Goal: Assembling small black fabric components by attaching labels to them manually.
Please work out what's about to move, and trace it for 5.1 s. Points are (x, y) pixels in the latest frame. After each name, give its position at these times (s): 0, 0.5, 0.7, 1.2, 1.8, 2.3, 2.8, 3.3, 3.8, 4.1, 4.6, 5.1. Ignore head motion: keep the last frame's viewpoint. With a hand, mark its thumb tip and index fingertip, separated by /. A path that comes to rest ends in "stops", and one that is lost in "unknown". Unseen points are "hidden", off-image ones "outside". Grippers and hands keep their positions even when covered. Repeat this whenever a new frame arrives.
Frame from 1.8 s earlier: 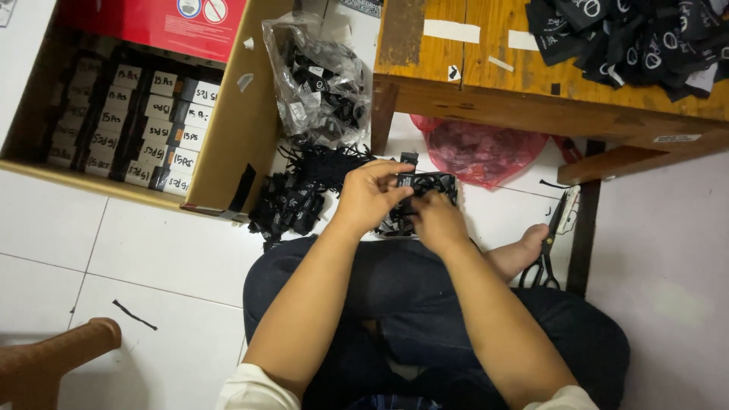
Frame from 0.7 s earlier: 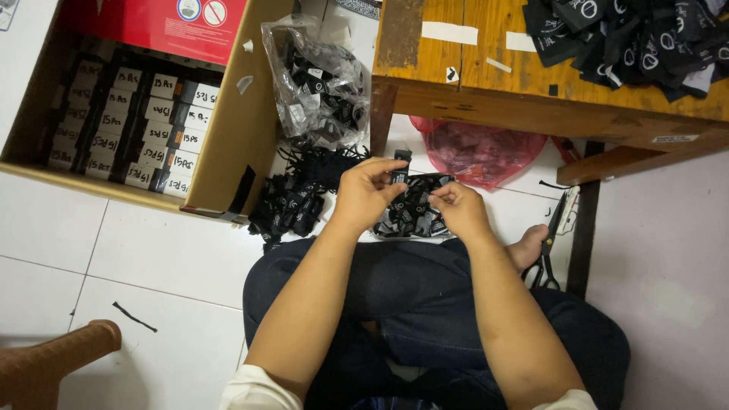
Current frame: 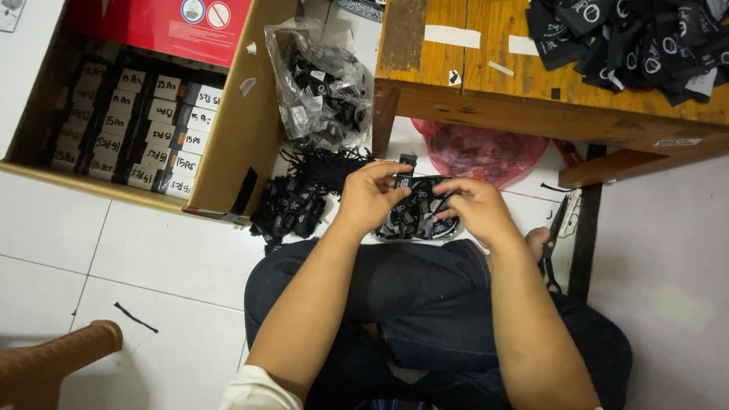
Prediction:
stack of black fabric labels: (406, 173) (422, 189) (418, 183) (422, 188) (422, 188) (421, 191) (424, 191) (424, 194) (424, 197) (423, 198) (404, 174) (403, 174)
small black fabric label: (440, 199) (439, 190) (425, 191) (437, 189) hidden hidden hidden hidden hidden hidden hidden hidden
left hand: (408, 194)/(409, 168) (426, 208)/(426, 183) (420, 203)/(418, 180) (423, 207)/(418, 177) (422, 204)/(425, 173) (424, 209)/(425, 173) (424, 211)/(423, 171) (419, 211)/(428, 186) (424, 216)/(425, 192) (424, 217)/(427, 185) (406, 195)/(404, 162) (406, 193)/(403, 161)
right hand: (450, 204)/(438, 186) (446, 179)/(450, 175) (432, 200)/(439, 182) (438, 199)/(438, 186) (433, 194)/(434, 181) (430, 194)/(440, 185) (433, 190)/(439, 178) (433, 191)/(443, 179) (433, 191)/(447, 176) (431, 192)/(449, 182) (427, 213)/(426, 198) (420, 208)/(420, 196)

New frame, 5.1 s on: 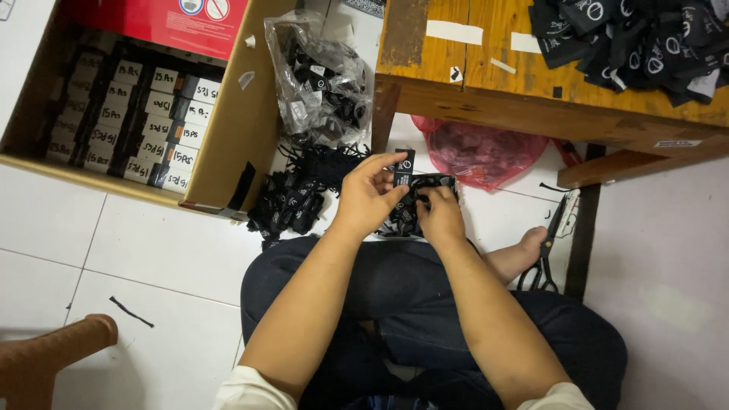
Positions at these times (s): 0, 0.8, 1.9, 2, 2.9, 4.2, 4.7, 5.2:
stack of black fabric labels: (403, 170) (410, 174) (420, 185) (420, 185) (410, 176) (398, 172) (398, 172) (406, 177)
small black fabric label: (423, 199) (430, 179) hidden hidden hidden hidden hidden hidden
small black fabric label: hidden hidden hidden hidden hidden (429, 184) (439, 192) (426, 200)
left hand: (406, 189)/(404, 157) (412, 196)/(411, 160) (418, 204)/(417, 181) (419, 205)/(418, 185) (411, 196)/(413, 179) (399, 189)/(403, 169) (398, 190)/(402, 168) (403, 196)/(411, 177)
right hand: (419, 204)/(420, 193) (431, 190)/(439, 171) (423, 187)/(428, 179) (423, 187)/(428, 179) (440, 187)/(445, 180) (430, 184)/(433, 176) (430, 200)/(434, 168) (436, 220)/(421, 192)

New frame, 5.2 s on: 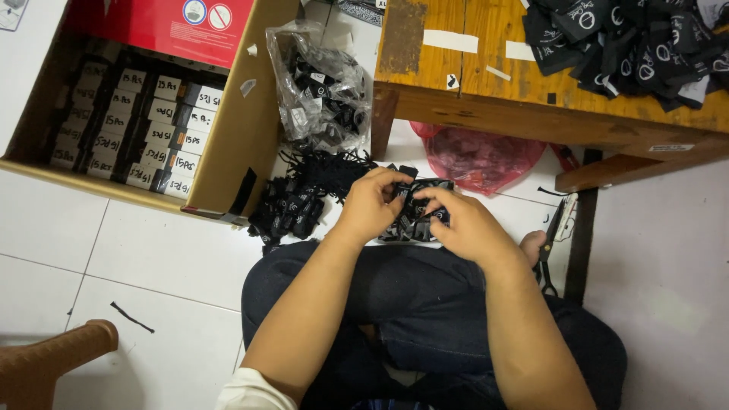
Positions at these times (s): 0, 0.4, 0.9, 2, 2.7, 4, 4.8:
stack of black fabric labels: (404, 182) (414, 191) (414, 195) (416, 196) (414, 203) (409, 185) (404, 182)
left hand: (401, 201)/(409, 182) (410, 209)/(419, 191) (407, 212)/(420, 187) (409, 213)/(420, 203) (412, 221)/(418, 204) (411, 207)/(414, 172) (405, 202)/(408, 167)
right hand: (434, 225)/(419, 197) (420, 213)/(421, 177) (425, 200)/(443, 158) (423, 196)/(448, 159) (420, 196)/(431, 175) (401, 224)/(410, 215) (425, 201)/(425, 195)

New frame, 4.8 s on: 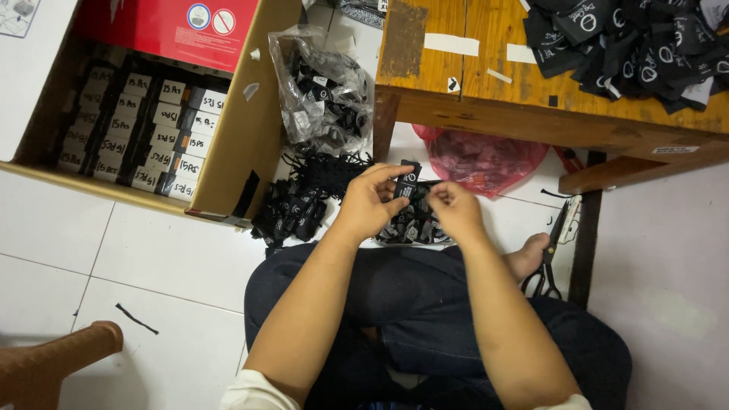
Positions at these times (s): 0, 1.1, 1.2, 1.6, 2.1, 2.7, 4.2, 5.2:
stack of black fabric labels: (407, 182) (413, 188) (413, 189) (415, 187) (404, 180) (400, 179) (417, 192) (406, 188)
left hand: (408, 203)/(411, 168) (415, 208)/(416, 172) (412, 208)/(415, 171) (405, 199)/(416, 175) (403, 200)/(406, 181) (394, 196)/(398, 173) (414, 209)/(425, 190) (403, 198)/(408, 186)
right hand: (428, 201)/(428, 196) (419, 192)/(420, 185) (419, 192)/(422, 184) (420, 192)/(424, 182) (426, 196)/(428, 188) (404, 225)/(406, 219) (429, 189)/(436, 183) (423, 216)/(430, 209)

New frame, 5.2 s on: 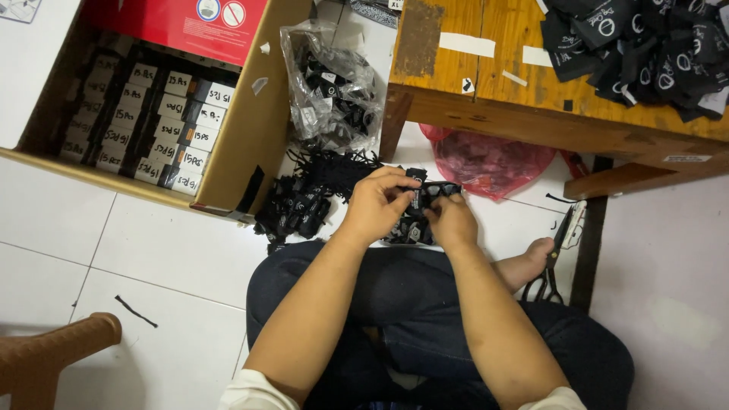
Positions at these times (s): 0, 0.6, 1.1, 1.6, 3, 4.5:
stack of black fabric labels: (413, 188) (411, 187) (418, 192) (422, 194) (405, 176) (420, 186)
left hand: (410, 198)/(416, 186) (410, 201)/(416, 184) (417, 210)/(425, 184) (420, 212)/(425, 180) (407, 191)/(408, 174) (411, 202)/(422, 185)
right hand: (428, 216)/(435, 210) (443, 198)/(448, 194) (439, 195)/(440, 188) (433, 198)/(443, 189) (429, 215)/(432, 211) (423, 193)/(430, 195)

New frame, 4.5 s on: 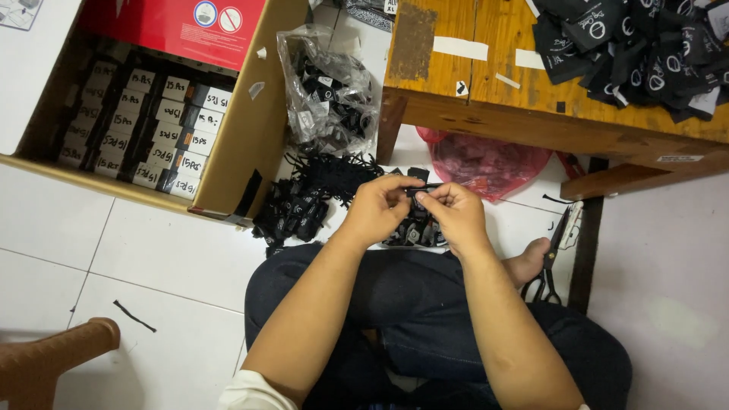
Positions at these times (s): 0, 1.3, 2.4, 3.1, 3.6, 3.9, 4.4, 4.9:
stack of black fabric labels: (416, 188) (410, 185) (419, 199) (416, 188) (414, 197) (414, 199) (394, 195) (398, 195)
left hand: (407, 204)/(418, 187) (405, 201)/(411, 177) (417, 199)/(408, 194) (410, 191)/(402, 172) (417, 199)/(414, 194) (421, 200)/(418, 197) (390, 183)/(405, 184) (394, 185)/(408, 185)
right hand: (418, 195)/(426, 197) (426, 192)/(431, 185) (425, 192)/(432, 193) (416, 195)/(433, 186) (413, 200)/(421, 197) (409, 210)/(418, 202) (411, 204)/(418, 196) (391, 217)/(412, 198)

